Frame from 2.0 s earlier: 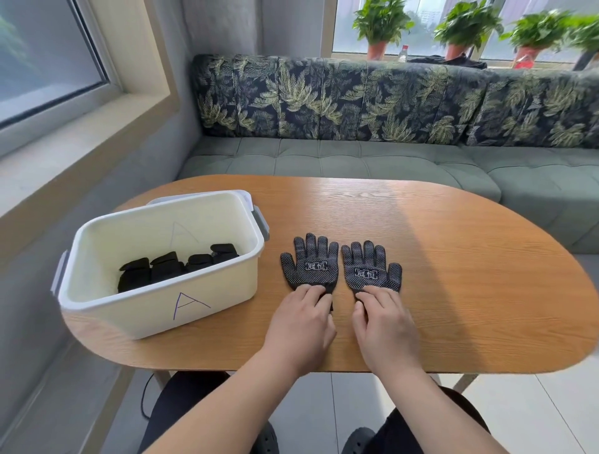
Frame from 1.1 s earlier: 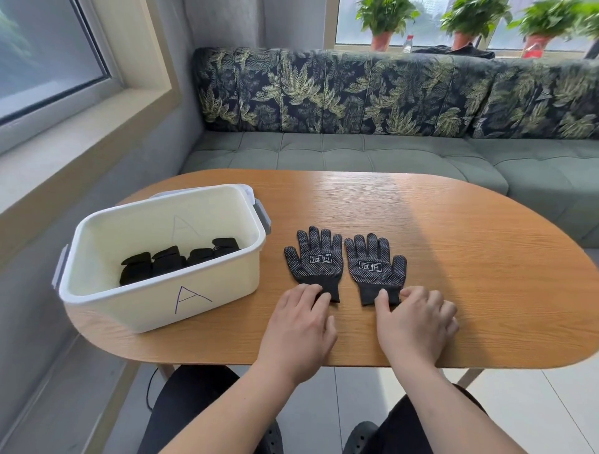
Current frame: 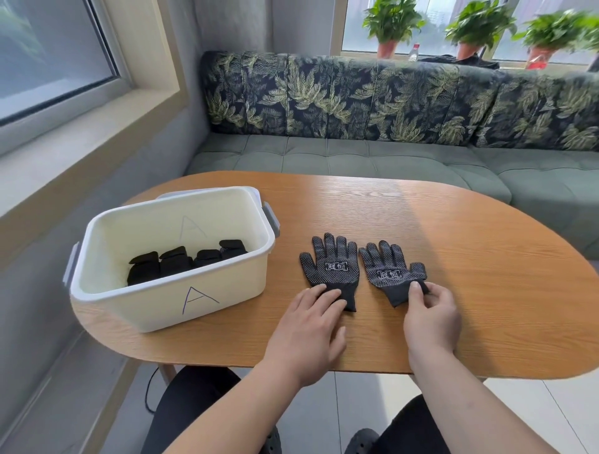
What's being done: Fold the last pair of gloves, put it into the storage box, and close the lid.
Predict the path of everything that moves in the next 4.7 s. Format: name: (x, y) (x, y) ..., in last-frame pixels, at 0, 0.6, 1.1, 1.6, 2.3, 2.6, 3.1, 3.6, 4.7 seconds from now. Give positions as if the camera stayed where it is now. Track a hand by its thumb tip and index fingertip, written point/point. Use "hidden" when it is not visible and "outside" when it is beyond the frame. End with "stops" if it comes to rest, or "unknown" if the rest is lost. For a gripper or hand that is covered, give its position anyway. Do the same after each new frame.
black dotted work glove: (390, 273) (368, 258) (341, 216) (336, 252) (340, 266) (339, 268) (339, 267) (340, 267) (335, 261)
left hand: (343, 325)/(341, 301) (347, 332)/(341, 305) (346, 329)/(339, 306) (345, 327)/(335, 305) (342, 326)/(333, 311) (342, 325)/(333, 312) (341, 325)/(331, 316) (339, 325)/(333, 310) (335, 312)/(322, 279)
right hand: (414, 281)/(421, 285) (390, 234)/(381, 226) (362, 225)/(349, 219) (360, 265)/(349, 256) (355, 307)/(344, 291) (354, 310)/(344, 297) (353, 304)/(346, 292) (351, 311)/(343, 301) (327, 274)/(327, 254)

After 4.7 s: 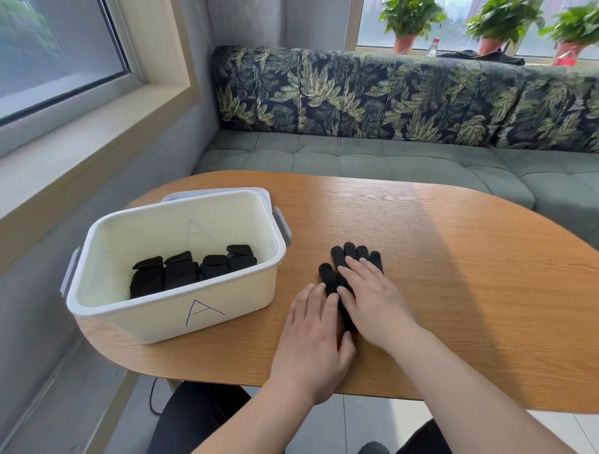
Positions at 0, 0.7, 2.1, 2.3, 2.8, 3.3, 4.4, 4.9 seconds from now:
black dotted work glove: (348, 271) (344, 263) (356, 297) (357, 293) (355, 291) (354, 292) stops
left hand: (348, 329)/(335, 291) (344, 327)/(334, 283) (349, 324)/(338, 289) (349, 319)/(337, 287) (342, 323)/(340, 316) (337, 324)/(341, 313) (336, 326)/(339, 314) (341, 326)/(340, 309)
right hand: (340, 285)/(340, 263) (329, 266)/(340, 240) (363, 319)/(367, 296) (366, 325)/(368, 308) (355, 341)/(360, 325) (361, 339)/(365, 321) (374, 327)/(374, 315) (365, 339)/(365, 316)

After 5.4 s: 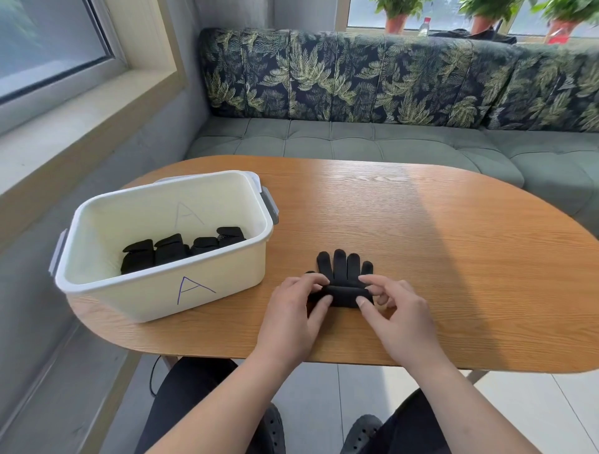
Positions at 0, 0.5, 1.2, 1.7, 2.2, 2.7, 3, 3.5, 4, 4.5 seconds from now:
black dotted work glove: (342, 292) (342, 291) (344, 289) (344, 290) (345, 292) (343, 288) (350, 287) (346, 280) stops
left hand: (329, 297)/(328, 279) (319, 291)/(321, 271) (341, 308)/(336, 282) (328, 302)/(330, 279) (331, 298)/(327, 273) (323, 290)/(318, 266) (341, 310)/(340, 285) (347, 312)/(339, 271) (344, 312)/(337, 273) (345, 307)/(335, 262)
right hand: (359, 302)/(360, 279) (365, 294)/(360, 279) (358, 299)/(354, 284) (355, 311)/(354, 285) (365, 302)/(363, 281) (371, 287)/(370, 270) (373, 283)/(368, 270) (363, 302)/(360, 282) (358, 301)/(351, 275) (359, 299)/(354, 269)

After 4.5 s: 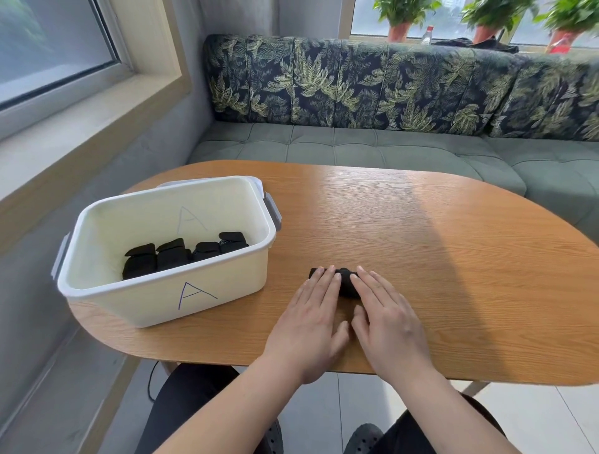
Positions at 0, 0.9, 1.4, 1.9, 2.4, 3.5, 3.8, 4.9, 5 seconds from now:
black dotted work glove: (345, 285) (347, 295) (351, 294) (351, 282) (323, 213) (208, 235) (201, 244) (194, 255) (194, 258)
black dotted work glove: (345, 283) (347, 295) (351, 294) (351, 282) (323, 213) (208, 235) (201, 244) (194, 255) (194, 258)
left hand: (347, 315)/(337, 269) (324, 295)/(320, 282) (346, 287)/(335, 278) (347, 277)/(336, 264) (318, 207)/(311, 201) (167, 237)/(177, 247) (161, 256)/(166, 267) (170, 258)/(160, 269) (170, 259)/(164, 269)
right hand: (361, 307)/(356, 276) (366, 297)/(361, 282) (363, 302)/(361, 288) (369, 282)/(372, 280) (332, 208)/(332, 196) (209, 219)/(205, 215) (207, 231)/(203, 226) (206, 241)/(199, 238) (208, 248)/(200, 243)

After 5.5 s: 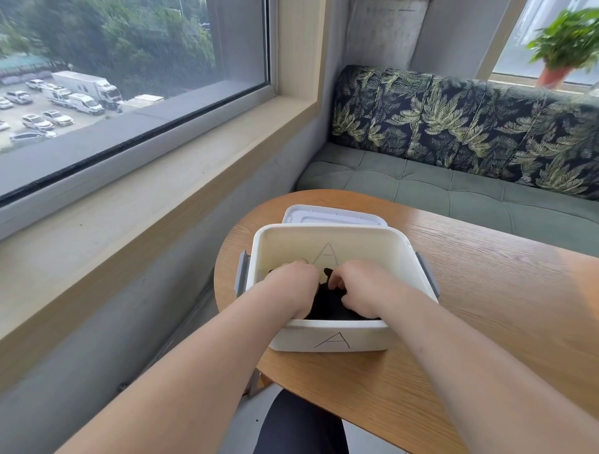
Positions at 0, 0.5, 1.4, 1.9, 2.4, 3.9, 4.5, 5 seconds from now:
white storage box marked A: (332, 290) (332, 290) (371, 303) (455, 300) (491, 292) (496, 307) stops
white box lid with grey handle: (334, 216) (334, 216) (334, 216) (334, 216) (334, 216) (334, 216) (324, 234) (313, 212)
left hand: (298, 299)/(307, 289) (309, 287)/(308, 285) (352, 264)/(327, 235) (437, 262)/(409, 235) (469, 246)/(445, 229) (296, 264)/(297, 255) (279, 250)/(286, 245) (290, 187)/(285, 147)
right hand: (351, 295)/(330, 286) (354, 278)/(334, 273) (387, 267)/(391, 245) (470, 270)/(473, 252) (504, 267)/(505, 252) (328, 274)/(330, 258) (328, 272)/(318, 258) (339, 220)/(337, 211)

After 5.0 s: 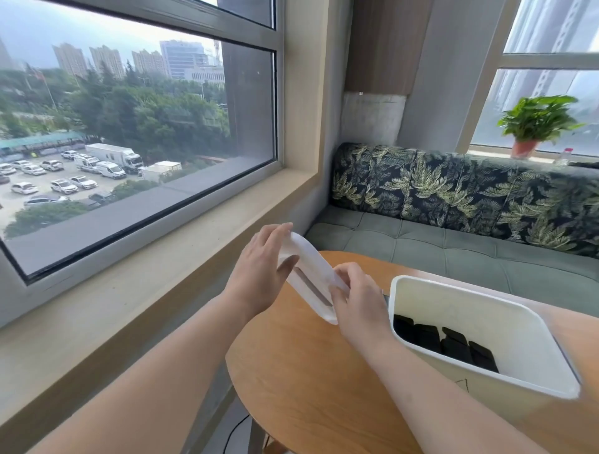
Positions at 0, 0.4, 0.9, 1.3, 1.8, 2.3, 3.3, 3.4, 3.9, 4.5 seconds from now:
white storage box marked A: (473, 344) (473, 344) (473, 344) (473, 344) (473, 344) (473, 344) (473, 344) (473, 344) (474, 372) (472, 373)
white box lid with grey handle: (313, 276) (337, 290) (422, 276) (462, 295) (464, 315) (465, 321) (466, 326) stops
left hand: (293, 256)/(290, 225) (317, 226)/(311, 217) (368, 217)/(362, 218) (391, 263)/(382, 255) (394, 295)/(391, 308) (395, 300)/(396, 313) (399, 303)/(377, 282) (400, 303)/(374, 280) (401, 302)/(392, 278) (410, 309)/(422, 293)
right hand: (334, 283)/(332, 276) (382, 269)/(382, 254) (516, 284)/(524, 270) (553, 324)/(552, 294) (549, 347)/(544, 324) (553, 350)/(544, 327) (555, 357)/(548, 335) (556, 357)/(548, 336) (557, 356)/(546, 332) (543, 349)/(591, 359)

